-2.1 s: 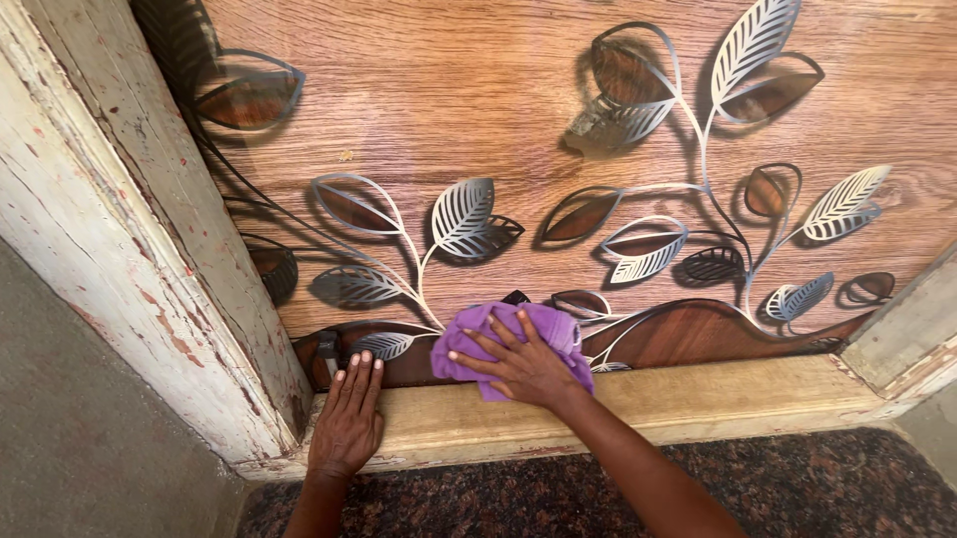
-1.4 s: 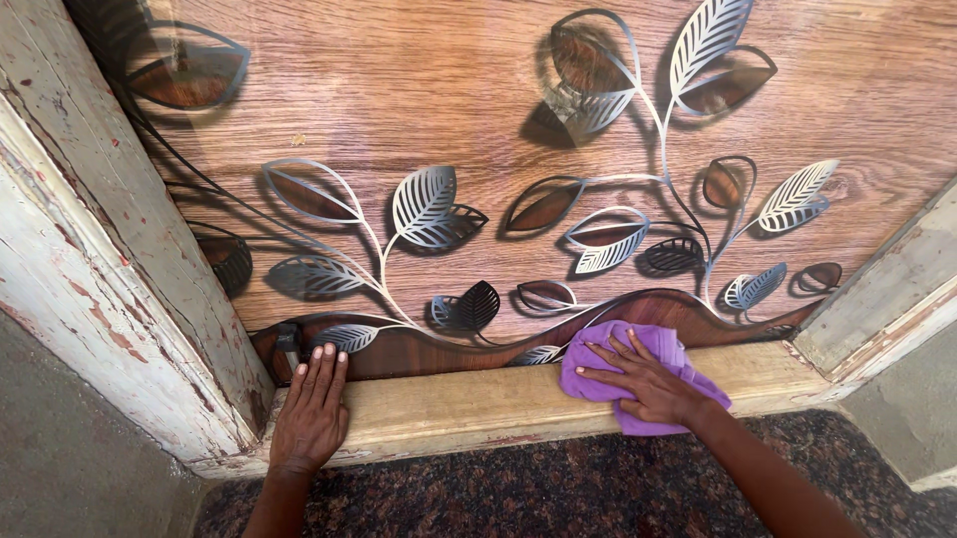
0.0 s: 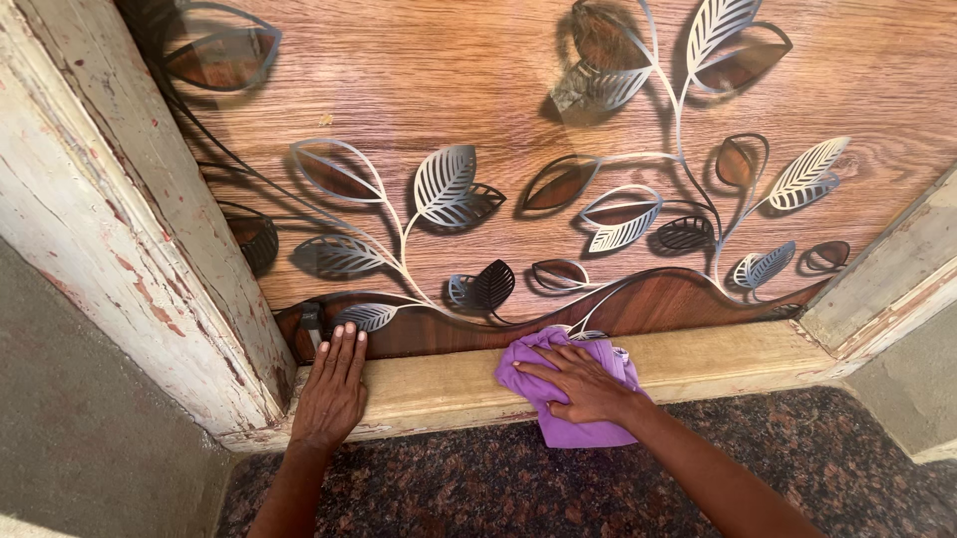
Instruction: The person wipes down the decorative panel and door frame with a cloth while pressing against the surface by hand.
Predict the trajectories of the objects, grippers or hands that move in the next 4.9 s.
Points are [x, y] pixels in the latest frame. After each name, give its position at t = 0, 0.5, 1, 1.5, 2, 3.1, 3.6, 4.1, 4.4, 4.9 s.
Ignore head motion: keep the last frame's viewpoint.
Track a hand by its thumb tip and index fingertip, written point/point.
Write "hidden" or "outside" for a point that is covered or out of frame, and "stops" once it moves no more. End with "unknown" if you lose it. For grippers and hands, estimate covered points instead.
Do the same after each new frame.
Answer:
purple cloth: [570, 387] [441, 400] [392, 412] [371, 414] [352, 420] [392, 411] [492, 390] [424, 395] [472, 390] [514, 392]
left hand: [358, 377]/[360, 333] [312, 375]/[336, 326] [287, 382]/[308, 334] [286, 376]/[300, 332] [284, 377]/[283, 345] [298, 388]/[301, 350] [363, 433]/[369, 373] [356, 430]/[360, 366] [366, 433]/[363, 364] [438, 432]/[441, 362]
right hand: [552, 412]/[518, 366] [416, 433]/[381, 386] [371, 448]/[328, 411] [320, 439]/[314, 392] [328, 478]/[268, 459] [380, 459]/[321, 438] [474, 430]/[425, 402] [391, 437]/[354, 395] [446, 432]/[408, 390] [479, 425]/[453, 371]

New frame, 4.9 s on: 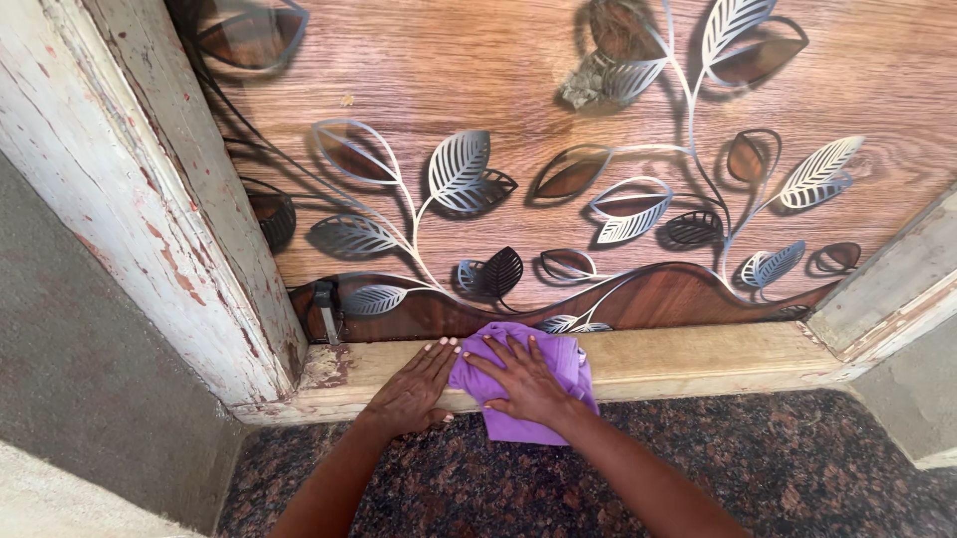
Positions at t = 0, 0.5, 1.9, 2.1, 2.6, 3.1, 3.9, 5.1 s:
purple cloth: [523, 381] [589, 373] [715, 373] [690, 373] [705, 367] [803, 363] [727, 366] [772, 371]
left hand: [447, 415]/[452, 348] [449, 407]/[451, 343] [567, 405]/[591, 349] [566, 400]/[587, 346] [565, 392]/[583, 341] stops
right hand: [488, 411]/[464, 357] [563, 407]/[532, 353] [682, 402]/[658, 343] [653, 401]/[632, 341] [674, 397]/[647, 339] [772, 394]/[761, 325] [696, 392]/[686, 331] [781, 347]/[834, 366]

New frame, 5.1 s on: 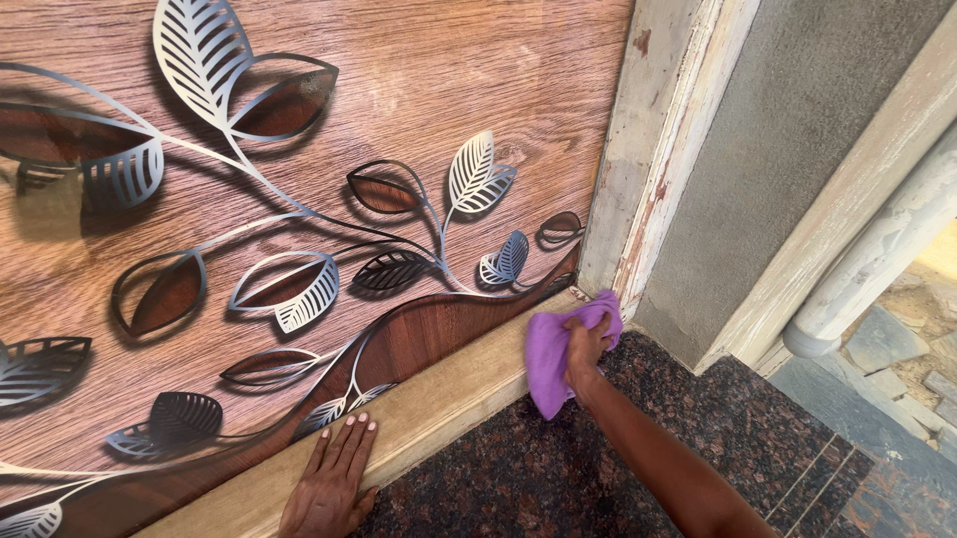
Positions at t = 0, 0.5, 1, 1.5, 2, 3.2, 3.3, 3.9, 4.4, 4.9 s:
purple cloth: [568, 347] [570, 315] [540, 358] [479, 402] [540, 362] [447, 435] [418, 450] outside [299, 528] outside
left hand: [379, 493]/[371, 425] [377, 491]/[369, 424] [380, 492]/[372, 423] [373, 497]/[371, 426] outside/[295, 464] outside outside outside outside outside
right hand: [563, 324]/[612, 317] [547, 311]/[559, 267] [501, 356]/[513, 317] [492, 463]/[430, 387] [535, 402]/[498, 340] [437, 472]/[393, 406] [408, 490]/[363, 423] outside outside/[227, 522] outside

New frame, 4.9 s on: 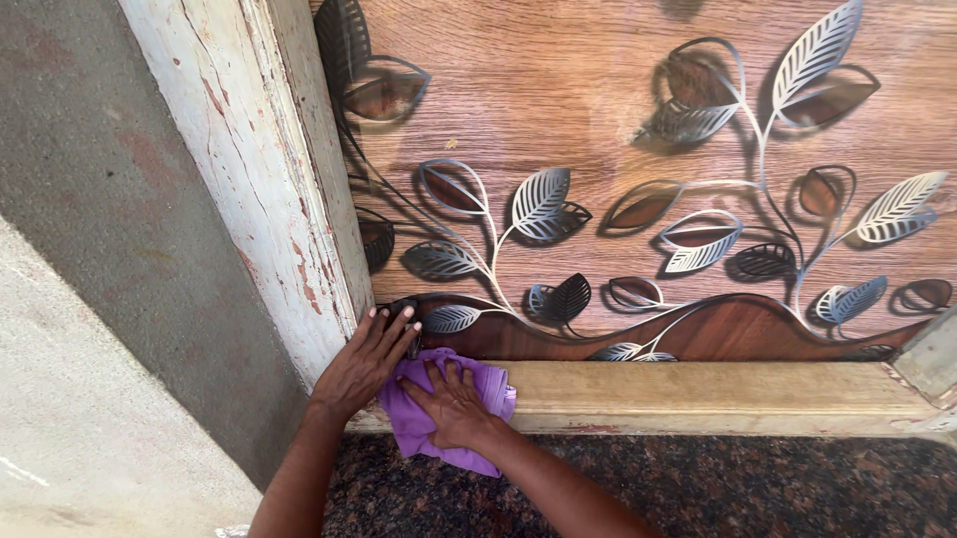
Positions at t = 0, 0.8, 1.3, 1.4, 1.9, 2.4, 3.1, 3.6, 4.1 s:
purple cloth: [449, 408] [474, 407] [455, 402] [472, 402] [486, 407] [492, 401] [546, 405] [652, 404] [626, 405]
left hand: [391, 361]/[415, 322] [384, 361]/[408, 327] [381, 359]/[406, 328] [381, 361]/[406, 329] [382, 362]/[406, 328] [392, 365]/[414, 330] [482, 421]/[483, 365] [476, 424]/[483, 362] [555, 420]/[571, 361]
right hand: [433, 445]/[402, 379] [447, 432]/[430, 381] [422, 435]/[407, 375] [441, 435]/[425, 375] [453, 432]/[440, 371] [462, 433]/[442, 375] [512, 430]/[499, 368] [629, 434]/[605, 374] [593, 428]/[585, 366]

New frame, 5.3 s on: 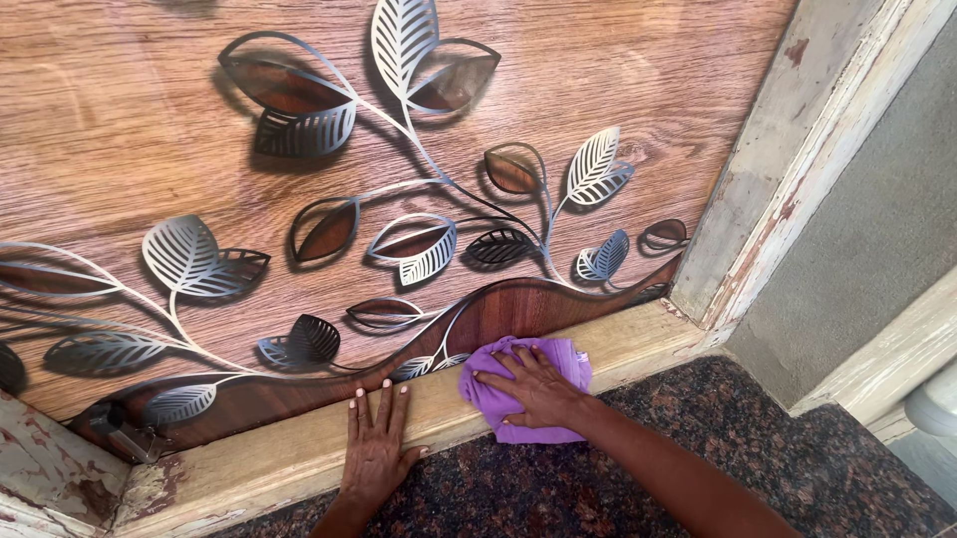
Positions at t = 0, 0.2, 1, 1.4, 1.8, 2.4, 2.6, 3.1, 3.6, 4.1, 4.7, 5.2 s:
purple cloth: [526, 387] [569, 371] [666, 348] [604, 362] [627, 355] [616, 365] [557, 379] [619, 363] [535, 393] [492, 416] [427, 442] [370, 463]
left hand: [426, 451]/[403, 389] [428, 450]/[405, 385] [433, 450]/[407, 388] [431, 447]/[408, 383] [427, 454]/[407, 388] [431, 452]/[412, 388] [430, 450]/[412, 387] [430, 453]/[411, 390] [427, 453]/[412, 394] [365, 470]/[390, 424] [237, 513]/[270, 456] [222, 526]/[250, 468]
right hand: [507, 428]/[478, 373] [550, 408]/[524, 353] [640, 379]/[627, 314] [578, 400]/[557, 335] [605, 390]/[579, 332] [572, 350]/[581, 319] [521, 381]/[521, 344] [579, 349]/[588, 320] [490, 383]/[501, 348] [442, 417]/[449, 376] [371, 439]/[385, 395] [354, 516]/[315, 441]

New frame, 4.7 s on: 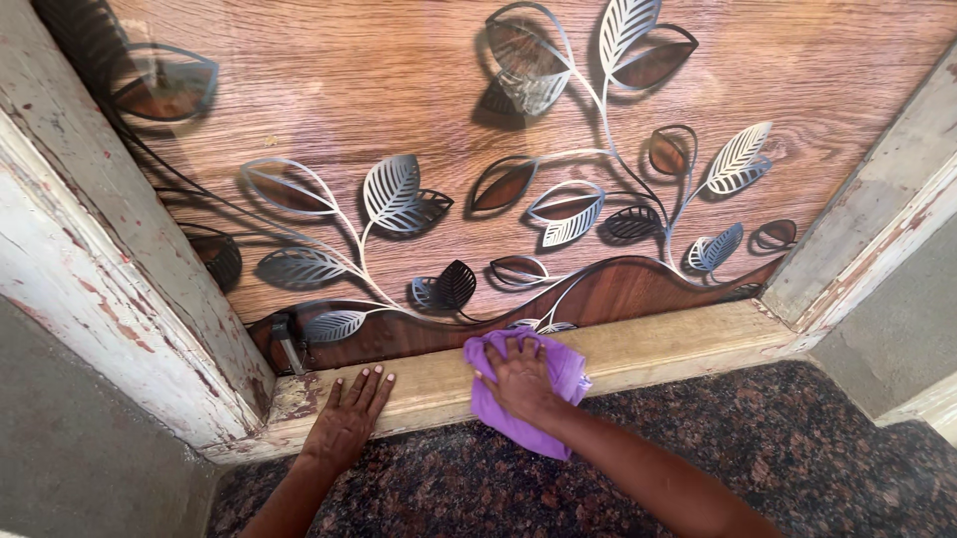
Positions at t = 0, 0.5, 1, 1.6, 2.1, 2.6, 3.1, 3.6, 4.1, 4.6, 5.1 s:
purple cloth: [526, 390] [480, 397] [444, 403] [418, 409] [403, 415] [376, 427] [285, 399] [305, 424] [324, 419] [341, 425] [298, 389]
left hand: [360, 418]/[390, 377] [349, 427]/[374, 383] [321, 439]/[337, 390] [287, 445]/[300, 399] [256, 394]/[259, 350] [247, 386]/[217, 349] [178, 358]/[136, 317] [195, 352]/[135, 310] [204, 348]/[154, 313] [237, 344]/[190, 317] [232, 345]/[193, 314]
right hand: [478, 377]/[491, 343] [462, 439]/[434, 370] [416, 432]/[392, 377] [398, 449]/[360, 404] [378, 455]/[340, 407] [365, 461]/[315, 460] [239, 455]/[184, 459] [276, 473]/[235, 460] [300, 473]/[265, 457] [316, 472]/[284, 461] [298, 378]/[288, 342]

